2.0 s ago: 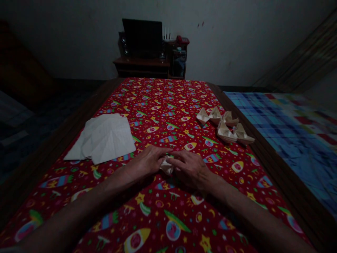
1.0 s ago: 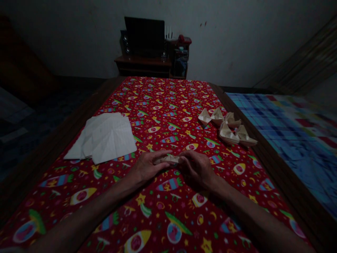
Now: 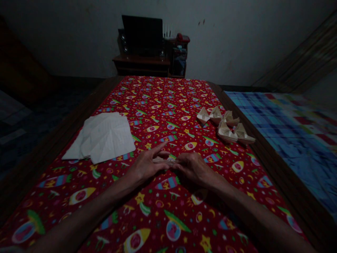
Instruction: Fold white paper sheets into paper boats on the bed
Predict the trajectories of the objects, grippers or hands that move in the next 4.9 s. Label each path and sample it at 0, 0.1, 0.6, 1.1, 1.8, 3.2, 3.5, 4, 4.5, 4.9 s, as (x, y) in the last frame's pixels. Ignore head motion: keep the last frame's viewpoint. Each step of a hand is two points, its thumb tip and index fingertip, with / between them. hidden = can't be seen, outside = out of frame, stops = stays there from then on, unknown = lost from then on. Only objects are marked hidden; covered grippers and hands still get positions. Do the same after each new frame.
folded paper boat: (168, 162) (169, 161) (169, 161) (168, 161) (168, 159) (170, 157) (170, 156) (175, 154) (174, 151) (173, 151)
left hand: (168, 165)/(167, 142) (168, 166)/(167, 145) (166, 164)/(170, 151) (161, 161)/(165, 151) (159, 159)/(164, 150) (163, 148)/(161, 154) (163, 147)/(160, 154) (161, 144)/(162, 144) (169, 152)/(168, 151) (170, 153)/(168, 150)
right hand: (175, 165)/(178, 169) (175, 165)/(178, 169) (176, 167)/(180, 170) (180, 165)/(187, 168) (183, 162)/(184, 167) unknown

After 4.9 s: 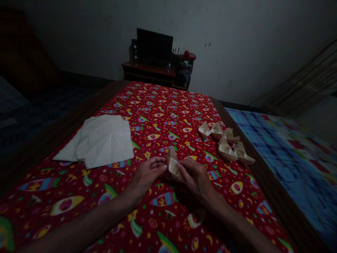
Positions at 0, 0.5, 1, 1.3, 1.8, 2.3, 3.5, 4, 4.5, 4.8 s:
folded paper boat: (173, 164) (172, 163) (173, 165) (171, 164) (178, 160) (215, 126) (211, 128) (213, 130) (216, 131) (216, 131)
left hand: (170, 166)/(167, 162) (170, 167)/(170, 165) (169, 169)/(173, 168) (168, 167)/(173, 170) (168, 165)/(171, 169) (167, 167)/(172, 168) (168, 171)/(173, 172) (167, 170)/(173, 173) (166, 170)/(173, 173) (144, 160)/(150, 149)
right hand: (180, 166)/(176, 171) (177, 166)/(173, 173) (177, 169)/(176, 177) (177, 171)/(172, 170) (186, 162)/(181, 164) (218, 123)/(217, 127) (210, 127)/(210, 129) unknown

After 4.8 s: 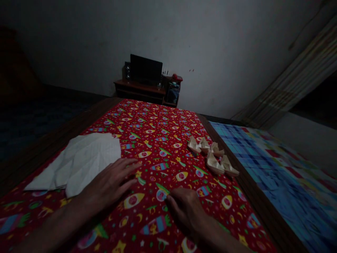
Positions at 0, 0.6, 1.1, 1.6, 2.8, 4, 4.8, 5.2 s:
white paper sheet: (95, 162) (97, 158) (97, 159) (98, 157) (156, 194) (157, 185) (156, 185) (156, 180)
left hand: (134, 181)/(141, 169) (118, 178)/(121, 172) (114, 181)/(122, 179) (111, 168)/(112, 169) (137, 206)/(152, 194) (141, 195)/(137, 208) (138, 188)/(132, 195) (165, 210)/(170, 187)
right hand: (170, 198)/(175, 209) (170, 199)/(173, 208) (169, 199)/(173, 207) (169, 199)/(173, 207) (178, 209)/(169, 204) (171, 195)/(170, 201) (169, 181)/(175, 190) (170, 180)/(174, 187)

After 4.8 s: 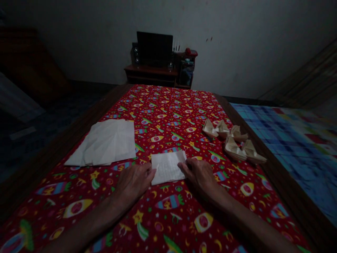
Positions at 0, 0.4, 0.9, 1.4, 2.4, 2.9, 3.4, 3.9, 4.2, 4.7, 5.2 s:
white paper sheet: (168, 167) (168, 163) (168, 163) (168, 163) (170, 166) (170, 164) (171, 163) (171, 160) (173, 172) (177, 182) (177, 174)
left hand: (152, 169)/(147, 175) (178, 190)/(183, 170) (178, 190)/(182, 171) (177, 190)/(182, 171) (153, 196)/(162, 182) (158, 183)/(166, 165) (158, 179)/(168, 166) (152, 171)/(168, 162) (156, 183)/(172, 171) (164, 189)/(166, 190) (166, 176)/(165, 177)
right hand: (182, 164)/(189, 173) (183, 163)/(187, 170) (184, 162)/(188, 171) (183, 162)/(187, 169) (180, 194)/(175, 177) (169, 185)/(160, 174) (171, 183)/(161, 170) (174, 176)/(165, 170) (180, 181)/(172, 179) (192, 203)/(184, 196) (192, 180)/(191, 187)

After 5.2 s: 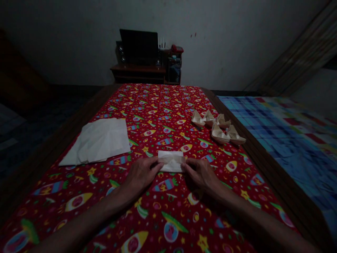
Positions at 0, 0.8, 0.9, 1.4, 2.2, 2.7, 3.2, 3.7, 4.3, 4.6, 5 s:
white paper sheet: (171, 162) (172, 160) (171, 160) (171, 160) (171, 161) (171, 160) (175, 153) (171, 160) stops
left hand: (161, 164)/(160, 166) (170, 168)/(175, 158) (174, 174)/(179, 161) (174, 179)/(178, 167) (163, 181)/(171, 169) (156, 177)/(164, 168) (159, 164)/(168, 149) (164, 176)/(163, 179) (163, 169)/(159, 173) (164, 171)/(170, 165) (164, 176)/(173, 168)
right hand: (184, 165)/(184, 171) (183, 159)/(184, 163) (182, 159)/(184, 163) (181, 172)/(175, 164) (184, 182)/(177, 170) (182, 162)/(186, 163) (184, 162)/(182, 164) (180, 174)/(179, 176) (179, 171)/(180, 174) (180, 168)/(182, 171) (186, 177)/(180, 171)

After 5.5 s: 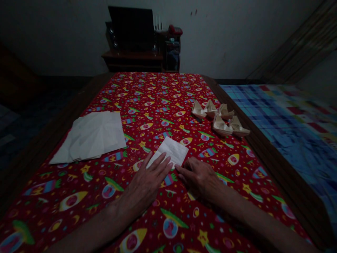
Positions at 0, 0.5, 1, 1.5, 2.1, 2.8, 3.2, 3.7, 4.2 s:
white paper sheet: (169, 154) (168, 154) (169, 155) (173, 155) (171, 165) (168, 150) (166, 148) (165, 148) (162, 146)
left hand: (158, 177)/(173, 166) (149, 185)/(163, 173) (159, 177)/(160, 174) (158, 165)/(161, 163) (168, 182)/(170, 166) (157, 163)/(166, 153) (157, 163)/(163, 151) (156, 162)/(163, 152) (157, 164)/(166, 156)
right hand: (181, 174)/(177, 169) (182, 173)/(178, 169) (183, 153)/(181, 147) (185, 153)/(182, 151) (190, 181)/(180, 169) (179, 171)/(174, 161) (178, 169)/(167, 163) (175, 165)/(169, 164) (169, 152)/(170, 156)

